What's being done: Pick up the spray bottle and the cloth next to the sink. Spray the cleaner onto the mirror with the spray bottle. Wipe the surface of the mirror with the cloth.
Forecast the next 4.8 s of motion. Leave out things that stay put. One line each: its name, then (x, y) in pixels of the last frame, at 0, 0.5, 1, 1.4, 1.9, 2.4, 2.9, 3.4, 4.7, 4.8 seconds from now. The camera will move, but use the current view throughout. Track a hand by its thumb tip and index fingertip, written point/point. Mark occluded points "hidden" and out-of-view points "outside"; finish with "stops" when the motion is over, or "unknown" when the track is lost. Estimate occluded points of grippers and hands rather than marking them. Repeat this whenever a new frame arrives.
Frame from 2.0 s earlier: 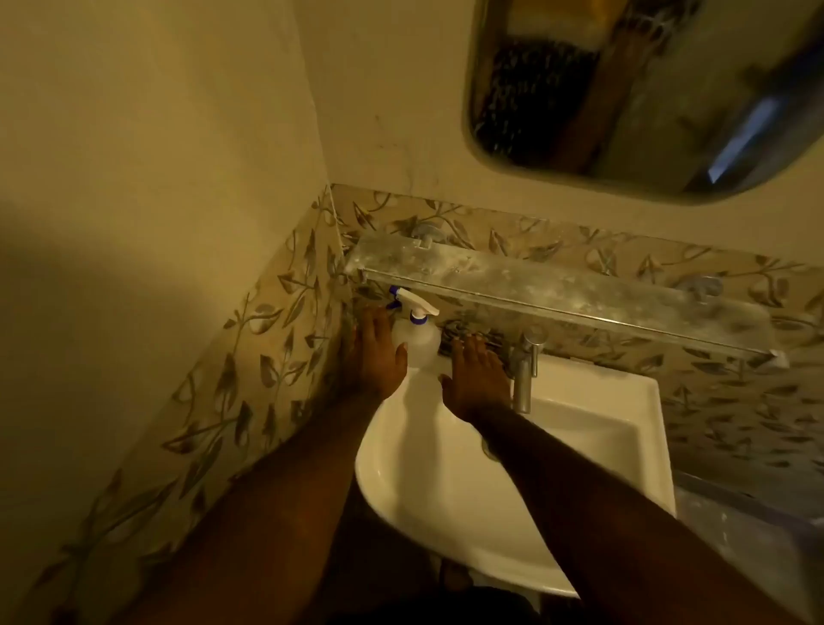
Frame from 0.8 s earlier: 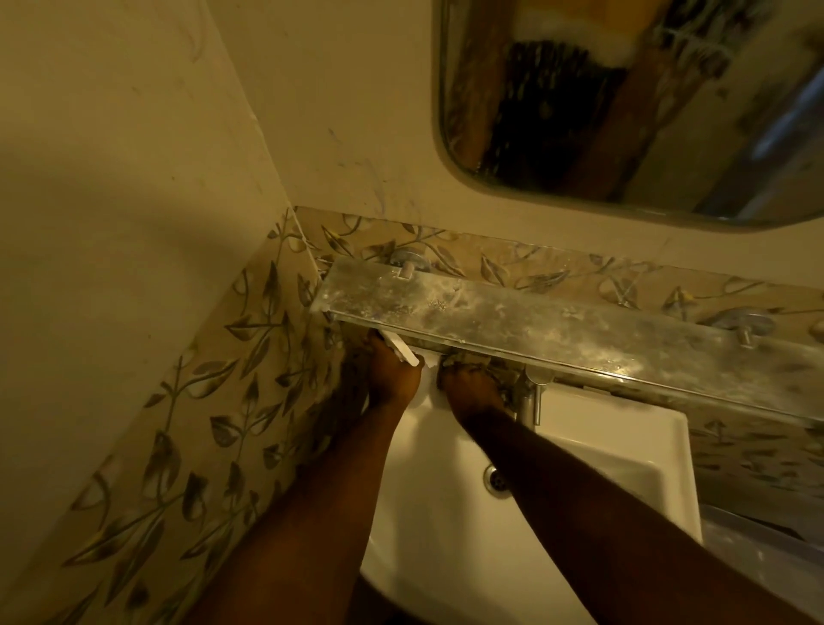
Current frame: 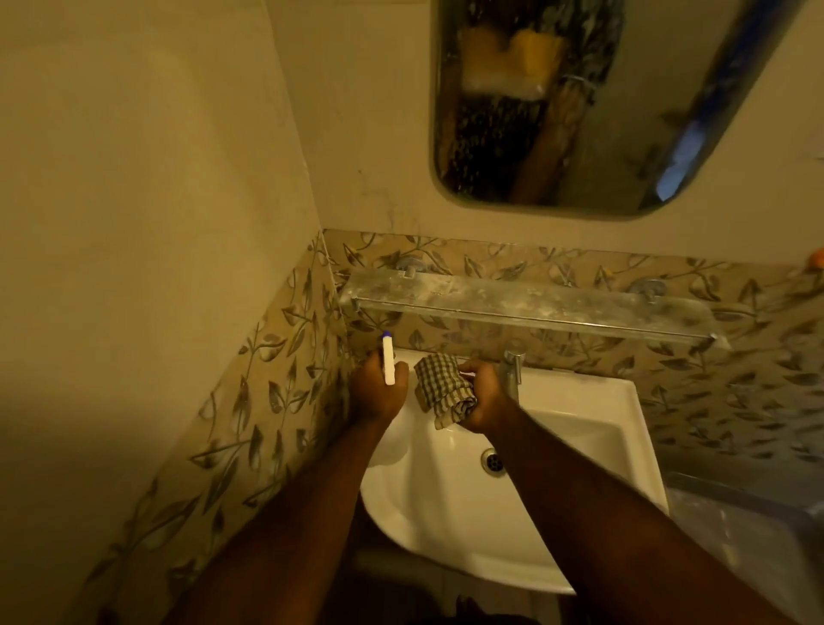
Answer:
white spray bottle: (391, 415) (410, 371) (506, 167) (572, 194) (631, 259) (614, 337) (589, 353) (501, 221) (392, 11) (391, 22)
checkered cloth: (444, 389) (483, 339) (629, 167) (699, 166) (755, 205) (718, 261) (698, 280) (625, 138) outside outside
left hand: (402, 365)/(394, 367) (419, 292)/(415, 309) outside/(528, 10) outside/(606, 38) (714, 69)/(682, 144) (661, 211)/(645, 242) (631, 236)/(618, 265) (519, 73)/(520, 113) outside outside
right hand: (456, 370)/(434, 374) (495, 307)/(470, 311) (659, 111)/(609, 129) (737, 103)/(672, 123) (791, 152)/(727, 165) (750, 215)/(695, 224) (720, 238)/(676, 246) (638, 127)/(629, 112) outside outside

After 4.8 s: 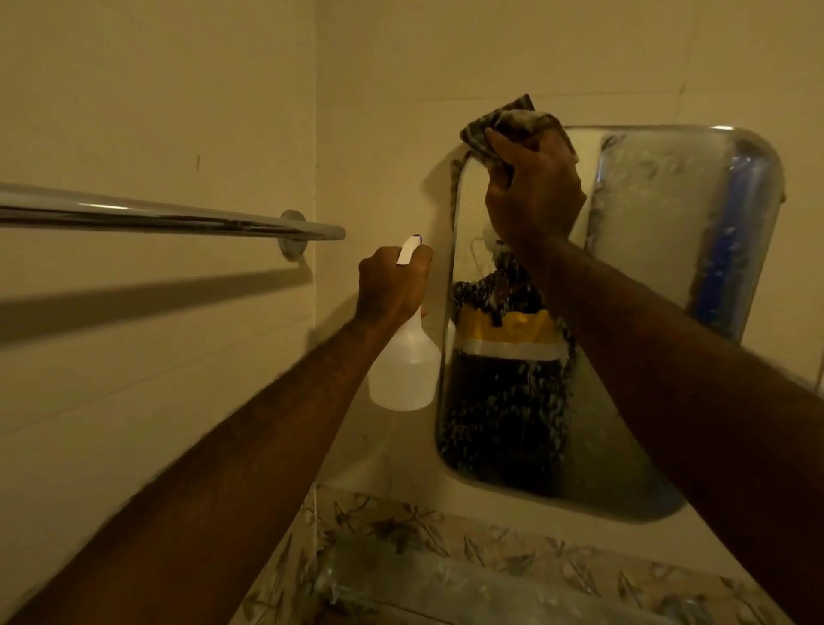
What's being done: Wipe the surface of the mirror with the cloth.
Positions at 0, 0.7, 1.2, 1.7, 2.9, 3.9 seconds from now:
white spray bottle: (406, 345) (403, 385) (392, 424) (383, 476) (480, 576) (463, 558)
checkered cloth: (507, 129) (476, 188) (460, 280) (455, 354) (556, 464) (642, 439)
left hand: (421, 246)/(426, 266) (419, 287)/(423, 305) (412, 325)/(417, 349) (403, 374)/(406, 397) (505, 460)/(508, 485) (493, 440)/(494, 460)
right hand: (496, 157)/(496, 128) (476, 217)/(466, 194) (453, 304)/(445, 284) (448, 382)/(437, 365) (549, 519)/(522, 495) (616, 450)/(645, 436)

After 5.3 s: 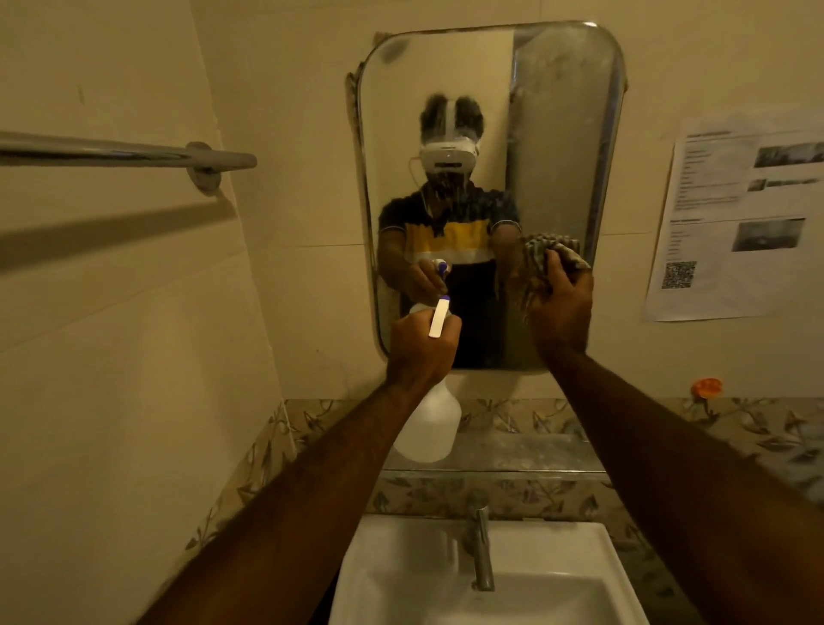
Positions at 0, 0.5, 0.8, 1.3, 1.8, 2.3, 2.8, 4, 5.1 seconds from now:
white spray bottle: (430, 403) (435, 369) (408, 355) (358, 353) (368, 300) (356, 275) (344, 286) (437, 258) (477, 273)
checkered cloth: (554, 259) (587, 208) (531, 176) (395, 245) (415, 106) (416, 25) (379, 166) (585, 50) (587, 39)
left hand: (450, 311)/(450, 329) (455, 278)/(456, 295) (423, 262)/(426, 280) (361, 257)/(366, 270) (376, 194)/(380, 210) (358, 162)/(360, 180) (347, 167)/(351, 194) (452, 139)/(451, 162) (498, 156)/(485, 173)
right hand: (544, 267)/(557, 253) (563, 230)/(585, 201) (511, 202)/(526, 167) (390, 292)/(366, 269) (417, 146)/(403, 111) (407, 63)/(397, 23) (377, 202)/(358, 178) (562, 89)/(578, 43) (567, 92)/(563, 56)

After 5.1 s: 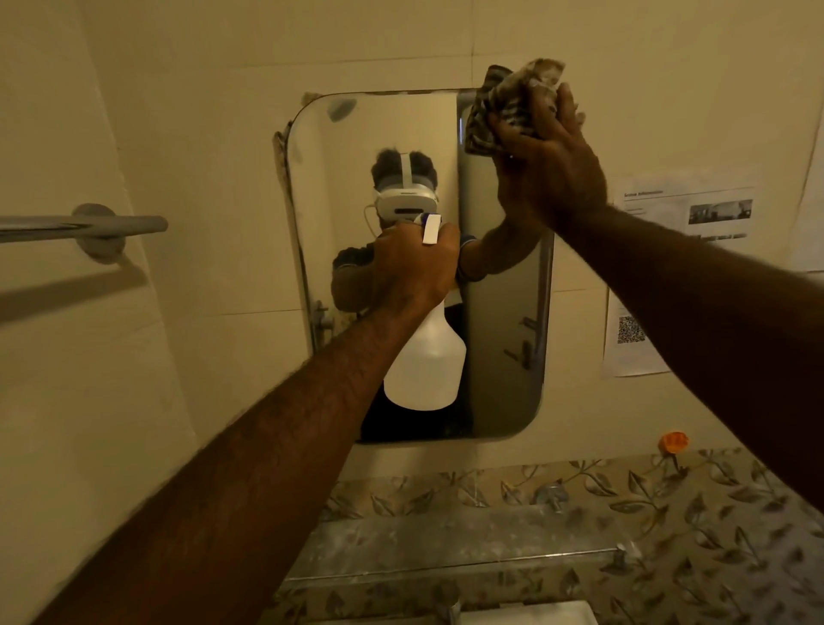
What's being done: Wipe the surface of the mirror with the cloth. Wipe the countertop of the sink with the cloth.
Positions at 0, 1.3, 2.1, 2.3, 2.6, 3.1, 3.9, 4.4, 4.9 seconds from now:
white spray bottle: (426, 340) (382, 526) (267, 555) (243, 546) (230, 515) (224, 399) (297, 534) outside outside
checkered cloth: (520, 103) (520, 377) (393, 424) (360, 407) (311, 302) (325, 95) (367, 378) (348, 460) outside
left hand: (440, 217)/(428, 232) (394, 410)/(398, 435) (278, 427)/(284, 453) (253, 417)/(259, 445) (241, 382)/(249, 408) (223, 258)/(239, 284) (298, 404)/(306, 425) (252, 545)/(259, 584) outside
right hand: (505, 153)/(498, 118) (492, 431)/(507, 379) (376, 449)/(393, 431) (343, 419)/(367, 408) (293, 317)/(331, 280) (320, 119)/(326, 71) (365, 421)/(348, 398) (337, 482)/(340, 438) outside

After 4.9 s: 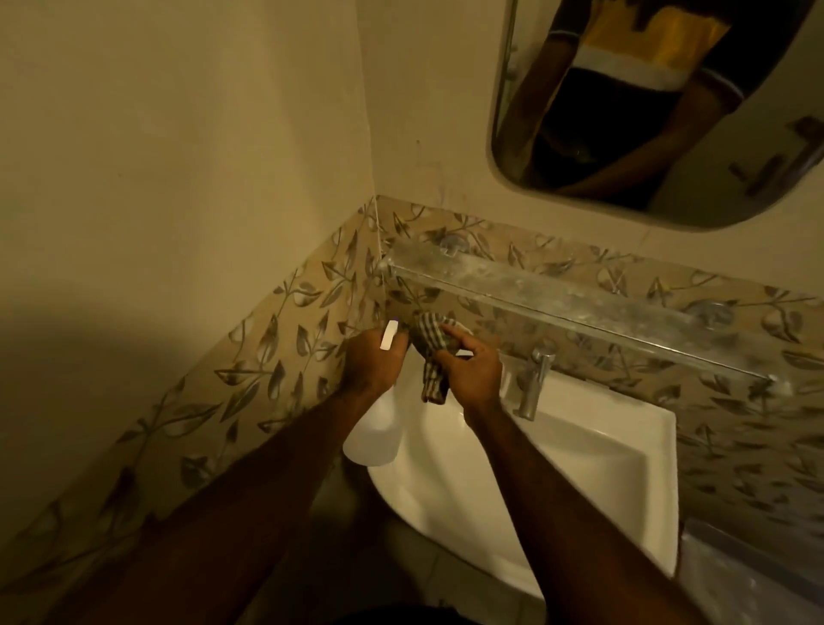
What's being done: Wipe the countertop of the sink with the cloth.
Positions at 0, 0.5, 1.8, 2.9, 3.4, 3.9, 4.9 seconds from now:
white spray bottle: (376, 414) (397, 399) (333, 433) (347, 534) (398, 559) (461, 566) (538, 497)
checkered cloth: (436, 348) (507, 346) (421, 345) (408, 472) (481, 529) (579, 564) (666, 467)
left hand: (398, 330)/(400, 350) (429, 339)/(422, 358) (361, 372)/(359, 384) (392, 465)/(388, 478) (460, 511)/(446, 526) (536, 531)/(518, 547) (600, 460)/(586, 474)
right hand: (437, 354)/(445, 324) (504, 366)/(506, 347) (409, 350)/(417, 351) (390, 494)/(404, 480) (463, 546)/(476, 537) (564, 587)/(578, 574) (655, 474)/(672, 469)

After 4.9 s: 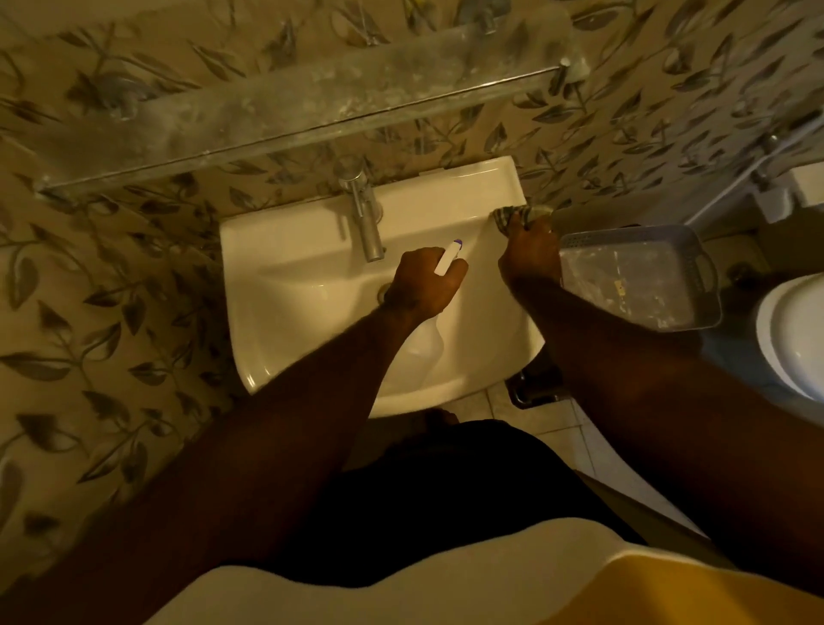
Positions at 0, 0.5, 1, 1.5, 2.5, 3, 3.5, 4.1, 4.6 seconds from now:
white spray bottle: (417, 332) (401, 324) (350, 356) (330, 375) (254, 381) (221, 422) (230, 457) (210, 431) (219, 385)
checkered cloth: (520, 218) (479, 178) (404, 209) (387, 241) (269, 227) (252, 262) (266, 378) (258, 344) (276, 297)
left hand: (454, 260)/(447, 282) (424, 259)/(419, 282) (372, 283)/(371, 304) (339, 297)/(343, 314) (226, 301)/(242, 317) (191, 347)/(200, 352) (184, 386)/(205, 394) (150, 354)/(174, 359) (170, 300)/(197, 311)
right hand: (513, 231)/(526, 216) (475, 182)/(500, 169) (390, 231)/(395, 209) (360, 257)/(373, 251) (254, 244)/(256, 226) (235, 280)/(232, 255) (243, 381)/(245, 369) (260, 331)/(244, 328) (287, 289)/(263, 273)

